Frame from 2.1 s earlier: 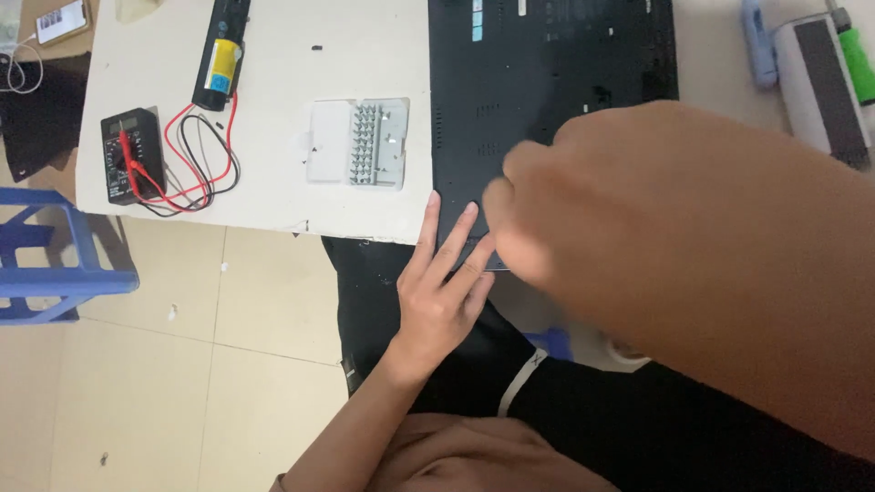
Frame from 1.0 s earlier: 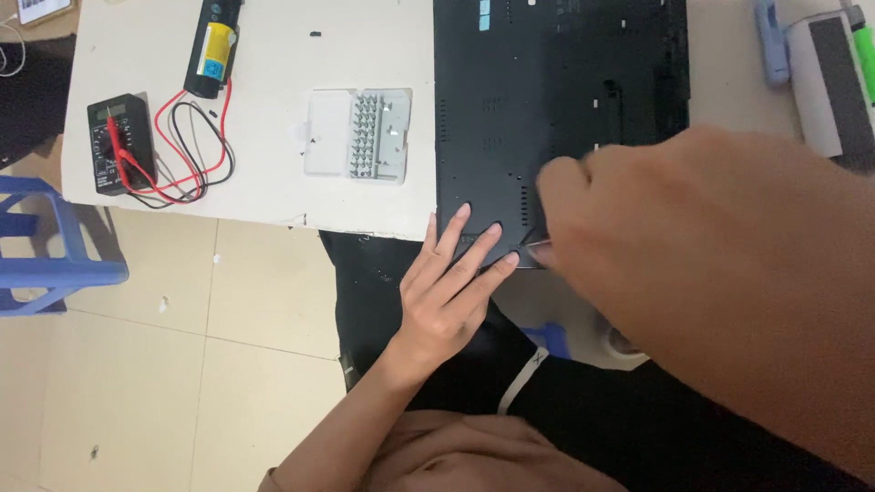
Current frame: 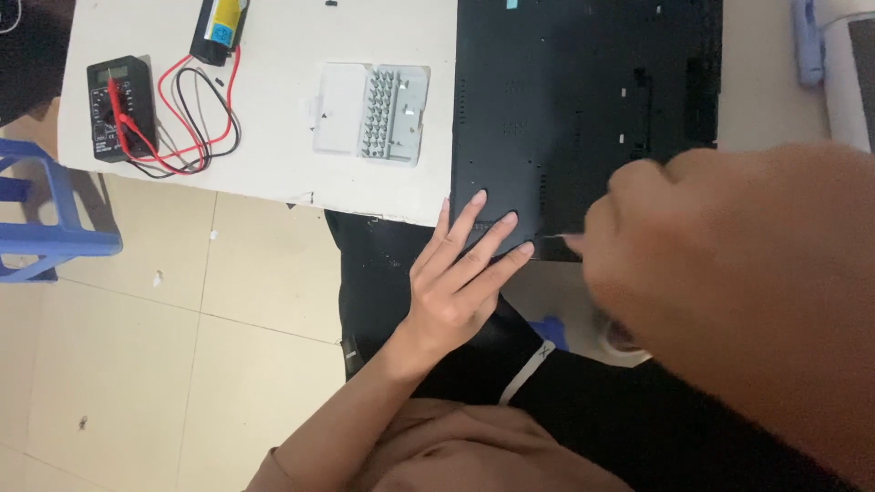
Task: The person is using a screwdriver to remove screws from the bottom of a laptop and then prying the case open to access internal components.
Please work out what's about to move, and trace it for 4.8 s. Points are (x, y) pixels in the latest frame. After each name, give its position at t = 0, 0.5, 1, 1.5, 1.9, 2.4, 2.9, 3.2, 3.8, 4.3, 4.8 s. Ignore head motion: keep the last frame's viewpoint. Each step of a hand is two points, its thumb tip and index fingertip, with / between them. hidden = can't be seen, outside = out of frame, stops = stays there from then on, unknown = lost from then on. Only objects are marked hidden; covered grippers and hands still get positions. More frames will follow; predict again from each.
blue-handled screwdriver: (555, 236) (586, 233) (693, 219) (690, 189) (689, 257) (690, 259) (679, 249) (668, 243) (638, 237) (609, 231) (688, 228)
left hand: (484, 250)/(531, 246) (493, 247)/(531, 246) (501, 253)/(534, 237) (508, 249)/(526, 245) (519, 247)/(514, 254) (517, 239)/(513, 251) (517, 246)/(513, 255) (519, 245)/(514, 256) (516, 243)/(510, 255) (496, 251)/(503, 246) (484, 244)/(494, 247)
right hand: (609, 261)/(628, 236) (639, 283)/(658, 217) (677, 201)/(741, 231) (694, 222)/(699, 164) (698, 283)/(700, 239) (702, 329)/(695, 276) (677, 280)/(686, 241) (654, 281)/(649, 246) (632, 289)/(637, 234) (636, 344)/(622, 227) (673, 249)/(717, 220)

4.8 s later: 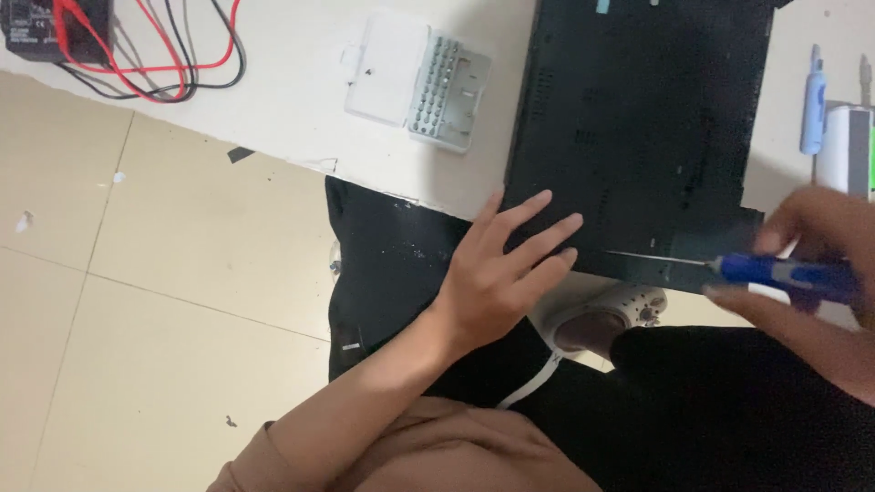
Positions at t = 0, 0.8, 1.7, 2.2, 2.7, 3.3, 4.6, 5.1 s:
blue-handled screwdriver: (736, 268) (704, 266) (661, 256) (759, 257) (731, 263) (710, 262) (743, 112) (744, 94)
black laptop: (643, 101) (643, 101) (643, 101) (643, 101) (643, 101) (643, 101) (660, 113) (651, 123)
left hand: (566, 258)/(569, 262) (559, 255)/(563, 258) (562, 256)/(571, 261) (582, 271)/(602, 261) (609, 285)/(603, 263) (696, 235)/(686, 248) (559, 253)/(534, 200) (519, 238)/(536, 213)
right hand: (720, 285)/(762, 265) (724, 273)/(733, 264) (691, 283)/(775, 296) (753, 256)/(787, 295) (747, 252)/(738, 285) (730, 252)/(721, 285) (704, 199)/(726, 187) (710, 196)/(714, 192)

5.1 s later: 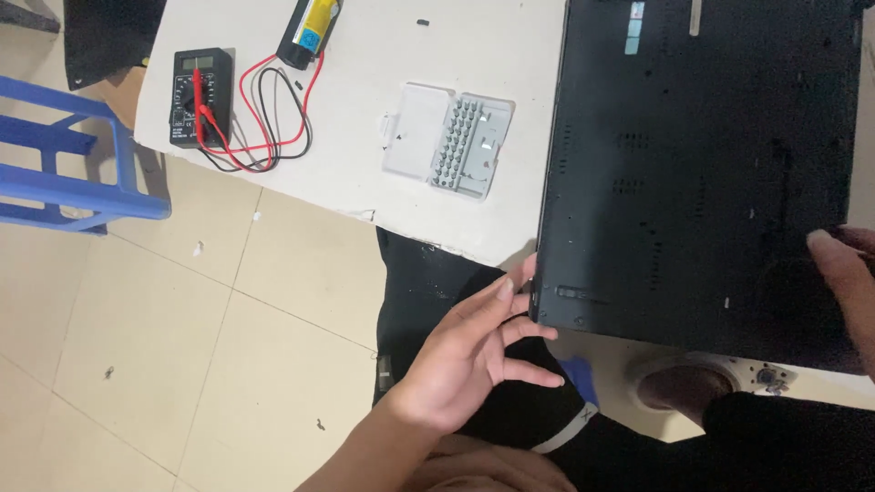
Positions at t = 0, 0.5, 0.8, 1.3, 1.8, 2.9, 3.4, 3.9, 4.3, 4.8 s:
blue-handled screwdriver: (855, 111) (867, 89) outside outside hidden (736, 289) (741, 288) (734, 284) (727, 284) (720, 273)
black laptop: (704, 157) (705, 158) (720, 155) (704, 164) (697, 167) (676, 170) (674, 175) (676, 171) (670, 175) (684, 177)
clear plastic screwdriver bit case: (448, 139) (448, 139) (448, 139) (448, 139) (448, 139) (464, 121) stops
left hand: (507, 287)/(545, 260) (515, 284)/(550, 262) (546, 319)/(560, 263) (543, 311)/(533, 258) (376, 159)/(381, 146) (412, 84)/(411, 88) (407, 95)/(410, 88) (389, 111)/(393, 126) (378, 119)/(392, 142) (374, 136)/(387, 146)
right hand: (816, 237)/(830, 231) (816, 240)/(831, 234) (819, 245)/(834, 240) (806, 246)/(833, 237) (772, 271)/(766, 279) (672, 321)/(731, 281) (675, 320)/(734, 289) (671, 319)/(732, 292) (663, 318)/(728, 280) (668, 314)/(734, 295)

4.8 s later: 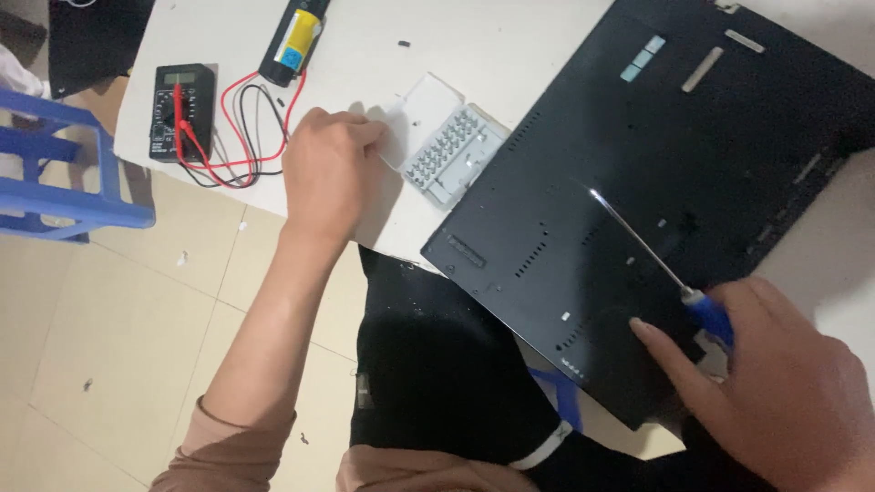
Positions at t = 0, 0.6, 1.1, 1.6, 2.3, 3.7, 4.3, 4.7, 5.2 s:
blue-handled screwdriver: (688, 294) (692, 289) (688, 293) (697, 291) (697, 292) (645, 326) (652, 320) (654, 321) (695, 304)
black laptop: (654, 198) (661, 197) (664, 200) (650, 201) (649, 198) (649, 209) (637, 225) (633, 226) (634, 239)
left hand: (351, 154)/(364, 163) (354, 156)/(347, 157) (379, 146)/(391, 146) (359, 122)/(351, 101) (388, 127)/(391, 128) (484, 324)/(487, 319) (563, 356)/(560, 361) (559, 376)/(541, 342) (558, 377)/(552, 361)
right hand: (639, 334)/(702, 315) (637, 343)/(696, 321) (635, 347)/(692, 340) (646, 325)/(698, 319) (639, 330)/(694, 332) (587, 435)/(650, 343) (593, 440)/(657, 343) (596, 442)/(662, 345) (695, 321)/(709, 288)

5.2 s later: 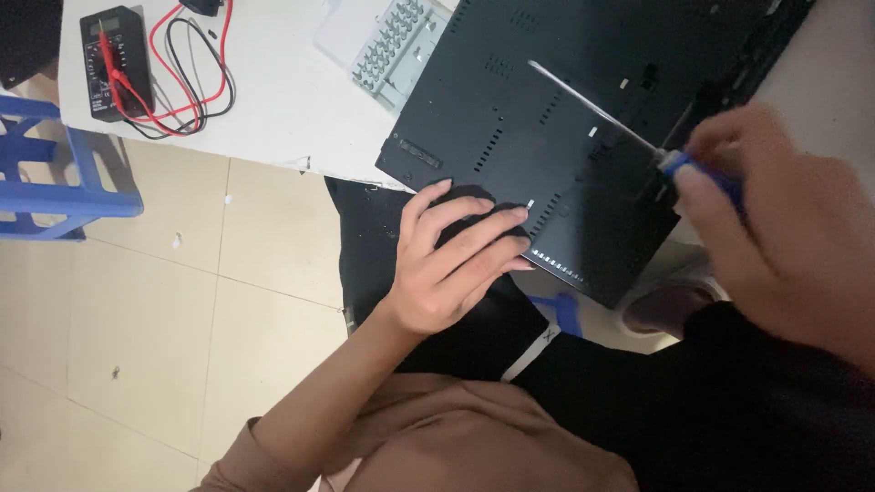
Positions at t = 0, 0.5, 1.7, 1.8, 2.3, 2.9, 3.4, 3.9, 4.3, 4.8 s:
blue-handled screwdriver: (669, 161) (721, 154) (677, 266) (678, 269) (681, 277) (699, 267) (687, 265) (684, 262) (670, 266) (579, 213)
black laptop: (591, 90) (585, 86) (588, 88) (588, 88) (591, 86) (595, 87) (592, 86) (592, 85) (592, 86) (612, 65)
left hand: (528, 258)/(520, 243) (504, 249)/(451, 218) (511, 244)/(464, 220) (511, 245)/(466, 221) (511, 245)/(465, 224) (534, 229)/(467, 214) (491, 227)/(466, 221) (498, 229)/(464, 223) (501, 230)/(464, 223) (499, 231)/(529, 233)
right hand: (668, 177)/(684, 143) (725, 168)/(786, 123) (732, 293)/(716, 246) (734, 306)/(718, 248) (735, 314)/(716, 264) (736, 310)/(717, 252) (741, 304)/(708, 257) (734, 278)/(722, 234) (696, 294)/(705, 247) (535, 247)/(551, 168)

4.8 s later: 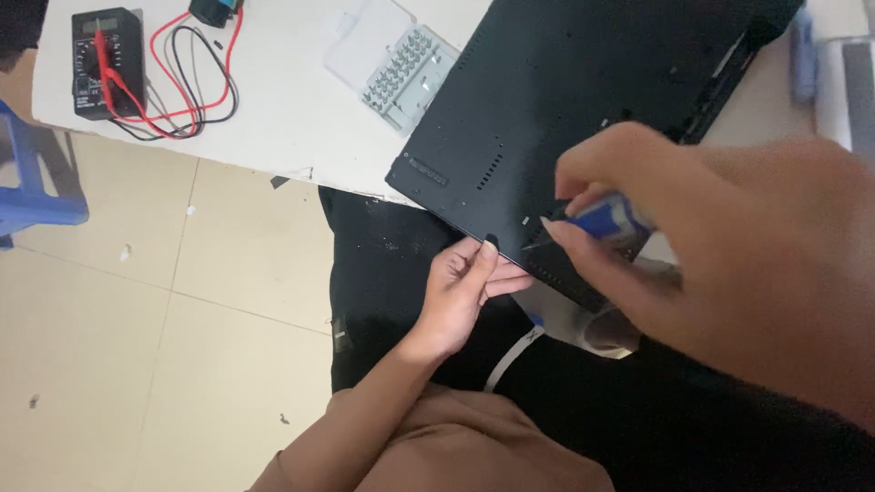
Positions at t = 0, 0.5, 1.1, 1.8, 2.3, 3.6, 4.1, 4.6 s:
blue-handled screwdriver: (585, 223) (605, 231) (609, 258) (613, 257) (595, 257) (605, 250) (649, 242) (678, 230)
left hand: (492, 245)/(516, 249) (494, 245)/(515, 239) (492, 245)/(508, 256) (494, 249)/(513, 243) (512, 255)/(517, 239) (477, 236)/(515, 248) (499, 249)/(511, 236) (485, 235)/(525, 271)
right hand: (547, 250)/(563, 186) (579, 234)/(724, 266) (615, 275)/(676, 282) (619, 247)/(748, 308) (594, 289)/(656, 274) (598, 267)/(657, 264) (623, 241)/(674, 231) (676, 218)/(715, 219)

